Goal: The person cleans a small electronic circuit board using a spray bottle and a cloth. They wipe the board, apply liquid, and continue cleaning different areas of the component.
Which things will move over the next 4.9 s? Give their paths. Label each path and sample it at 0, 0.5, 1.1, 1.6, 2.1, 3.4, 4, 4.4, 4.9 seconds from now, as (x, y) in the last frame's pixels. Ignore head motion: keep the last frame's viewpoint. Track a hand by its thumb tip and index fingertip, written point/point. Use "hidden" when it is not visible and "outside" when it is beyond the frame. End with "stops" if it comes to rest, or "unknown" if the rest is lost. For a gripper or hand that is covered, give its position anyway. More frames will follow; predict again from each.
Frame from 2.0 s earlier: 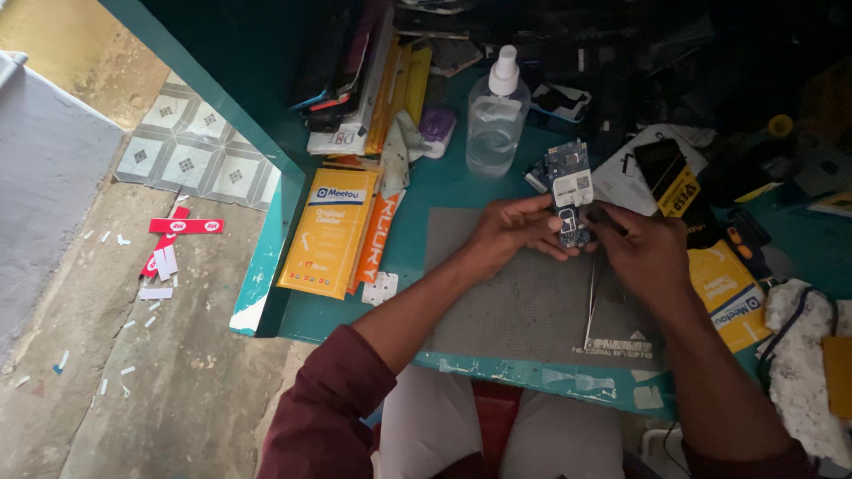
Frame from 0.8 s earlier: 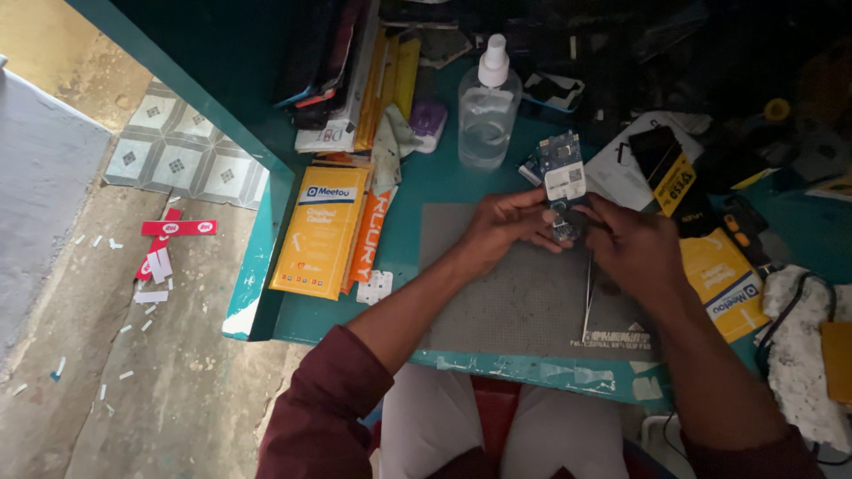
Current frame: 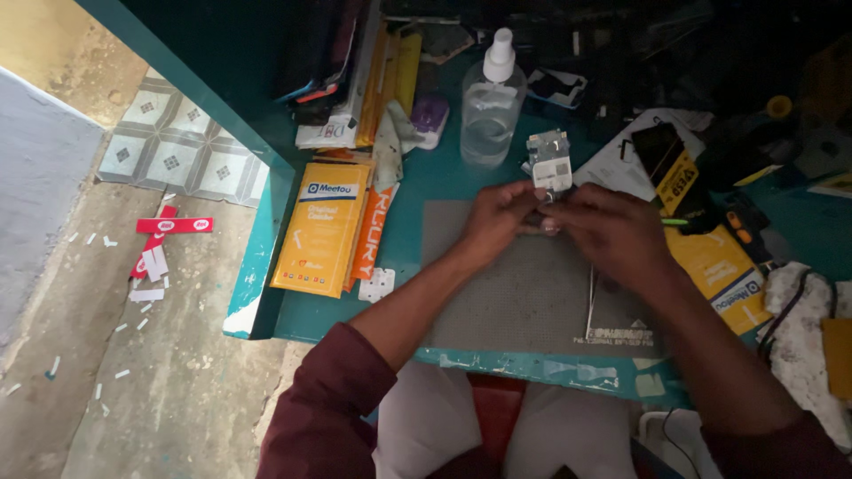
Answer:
small blue circuit board with white label: (551, 177) (549, 180) (559, 188) (560, 189) (563, 202) stops
small black brush with green handle: (623, 216) (623, 193) (628, 197) (634, 201) (638, 200) (630, 204) (634, 205) (637, 210) (627, 220)
left hand: (538, 193)/(552, 194) (540, 196)/(553, 193) (548, 209)/(558, 200) (544, 211)/(553, 205) (548, 212)/(559, 216) (546, 209)/(556, 225) (545, 218)/(553, 226) (547, 223)/(554, 224) (548, 207)/(558, 215)
right hand: (561, 224)/(541, 211) (560, 204)/(565, 191) (564, 213)/(569, 199) (567, 213)/(574, 212) (559, 228)/(572, 216) (569, 220)/(583, 211) (572, 235)/(581, 229) (575, 241)/(588, 229) (588, 234)/(597, 202)

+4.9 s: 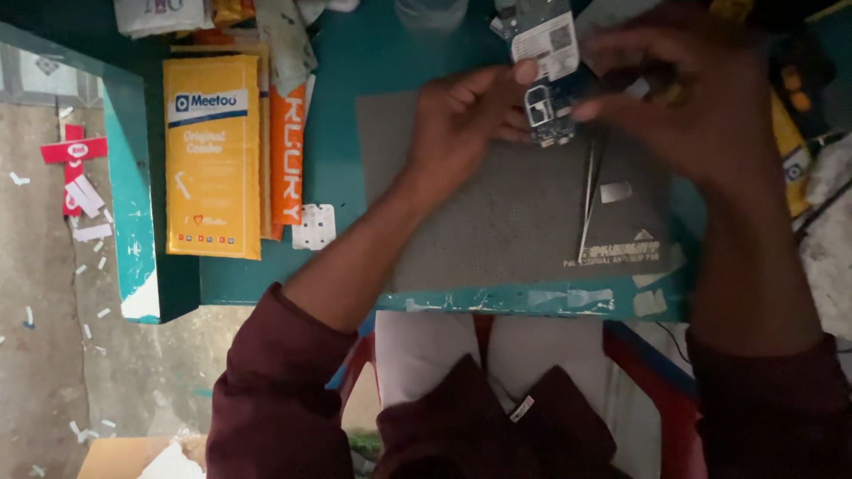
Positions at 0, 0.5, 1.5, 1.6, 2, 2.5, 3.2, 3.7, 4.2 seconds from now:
small black brush with green handle: (646, 85) (659, 112) (641, 114) (643, 113) (633, 112) (636, 112) (630, 127) (635, 129) (625, 123)
left hand: (523, 78)/(540, 82) (526, 98)/(536, 67) (544, 110)/(545, 71) (541, 111)/(543, 67) (539, 107)/(544, 65) (533, 101)/(533, 67) (538, 100)/(533, 60) (533, 99)/(536, 59) (535, 97)/(539, 70)
right hand: (584, 113)/(601, 57) (581, 108)/(592, 68) (573, 98)/(591, 80) (577, 102)/(593, 83) (574, 96)/(591, 89) (578, 95)/(581, 80) (577, 99)/(577, 84) (581, 98)/(580, 81) (567, 102)/(566, 81)

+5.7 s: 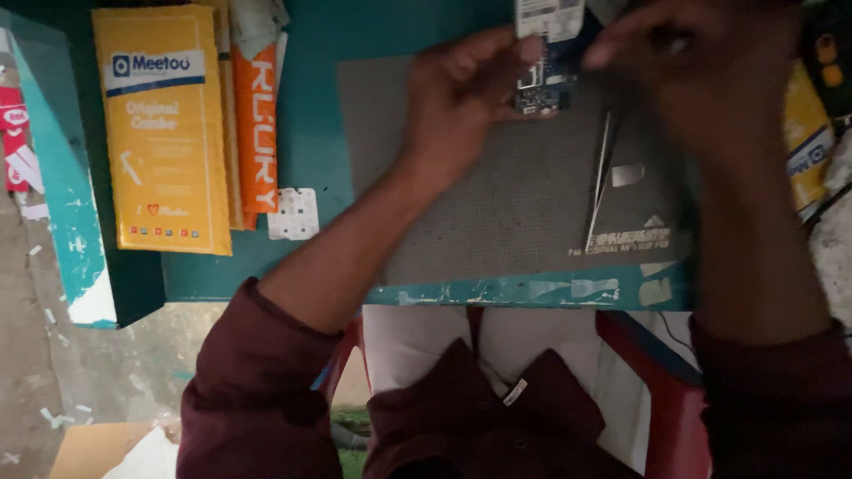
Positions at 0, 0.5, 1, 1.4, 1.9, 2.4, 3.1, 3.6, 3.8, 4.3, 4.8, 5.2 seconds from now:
small blue circuit board with white label: (547, 35) (553, 26) (546, 30) outside outside outside outside outside outside outside outside outside
small black brush with green handle: (666, 40) (673, 31) (685, 29) (687, 3) outside outside outside outside outside outside outside outside
left hand: (530, 55)/(546, 32) (534, 39)/(551, 20) (524, 52)/(538, 41) (530, 9)/(544, 10) (517, 3)/outside outside outside outside outside outside outside outside
right hand: (582, 59)/(594, 56) (564, 66)/(587, 68) (604, 61)/(619, 56) (579, 67)/(600, 40) (570, 34)/(575, 31) (570, 21)/(568, 23) (569, 17)/(569, 14) (574, 12)/(572, 11) (562, 42)/(562, 31) (563, 38)/(564, 34) outside outside

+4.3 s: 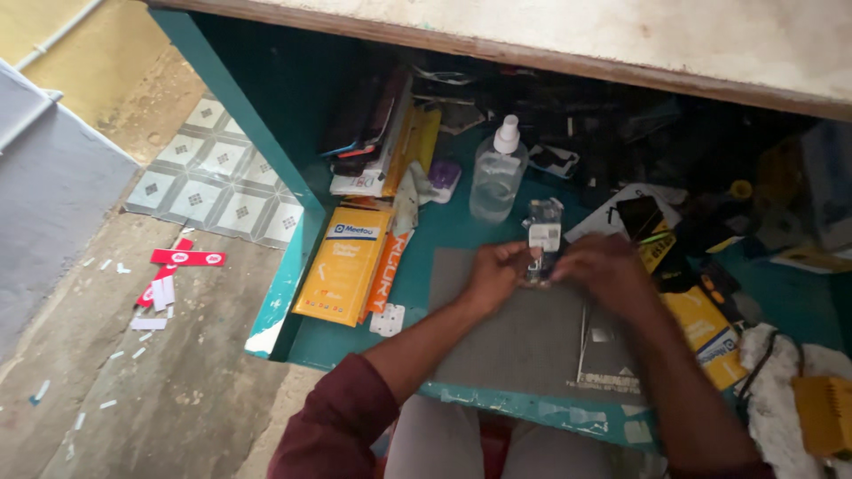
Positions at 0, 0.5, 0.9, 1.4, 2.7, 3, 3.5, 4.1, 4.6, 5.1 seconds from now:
small black brush with green handle: (616, 253) (635, 251) (624, 251) stops
right hand: (559, 276)/(560, 274) (578, 252)/(589, 242) (570, 256)/(577, 243) (571, 259)/(579, 244) (568, 257)/(577, 245) (569, 259)/(576, 247) (566, 258)/(574, 246) (565, 259)/(571, 247) stops

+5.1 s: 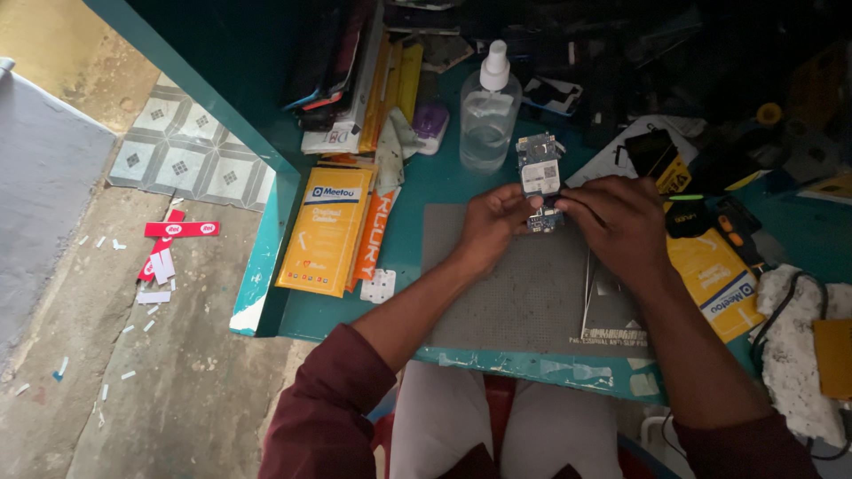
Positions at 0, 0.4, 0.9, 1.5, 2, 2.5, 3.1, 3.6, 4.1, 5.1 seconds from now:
small blue circuit board with white label: (541, 182) (540, 183) (540, 183) (540, 185) (539, 185) (539, 185) (541, 186) (543, 192) (541, 203) (542, 212)
small black brush with green handle: (626, 198) (624, 199) (623, 200) (623, 202) (623, 203) (624, 204) (623, 205) (621, 209) (616, 221) (627, 231)
left hand: (539, 202)/(543, 193) (540, 202)/(544, 193) (539, 202)/(544, 193) (538, 202)/(544, 196) (536, 204)/(544, 194) (538, 203)/(544, 196) (537, 205)/(544, 198) (540, 215)/(545, 204) (539, 226)/(543, 212) (531, 219)/(540, 210)
right hand: (561, 210)/(565, 197) (560, 210)/(566, 197) (558, 211)/(565, 197) (557, 211)/(564, 199) (555, 212)/(564, 200) (556, 212)/(563, 200) (557, 215)/(565, 199) (559, 225)/(569, 201) (564, 226)/(573, 215) (565, 238)/(576, 232)

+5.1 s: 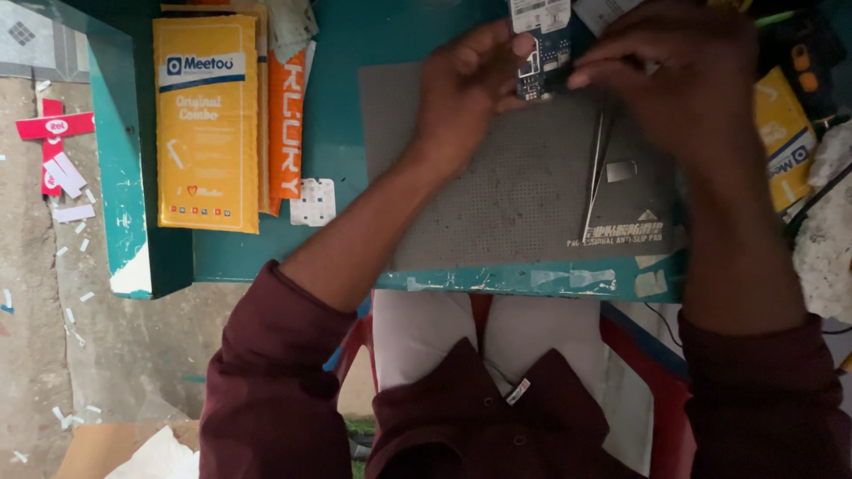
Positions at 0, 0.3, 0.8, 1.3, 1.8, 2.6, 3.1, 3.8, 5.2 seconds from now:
small blue circuit board with white label: (541, 29) (534, 30) (544, 25) (553, 22) (559, 21) (574, 54) (522, 36) (533, 70) (554, 88)
small black brush with green handle: (672, 48) (667, 43) (635, 62) (643, 53) (670, 0) (684, 90) (688, 44) (678, 75) hidden
small silver metal shield cover: (622, 170) (622, 170) (622, 170) (622, 170) (622, 170) (622, 170) (622, 170) (627, 176) (546, 77)
left hand: (523, 46)/(536, 24) (519, 43)/(537, 39) (534, 48)/(549, 40) (532, 55)/(545, 42) (538, 57)/(545, 28) (539, 73)/(558, 52) (509, 36)/(521, 35) (509, 47)/(519, 55) (543, 81)/(563, 66)
right hand: (574, 72)/(593, 61) (574, 66)/(580, 64) (547, 94)/(559, 87) (558, 87)/(569, 87) (626, 37)/(642, 17) (606, 42)/(618, 29) (683, 38)/(678, 30) (636, 188)/(653, 184) (577, 89)/(574, 82)

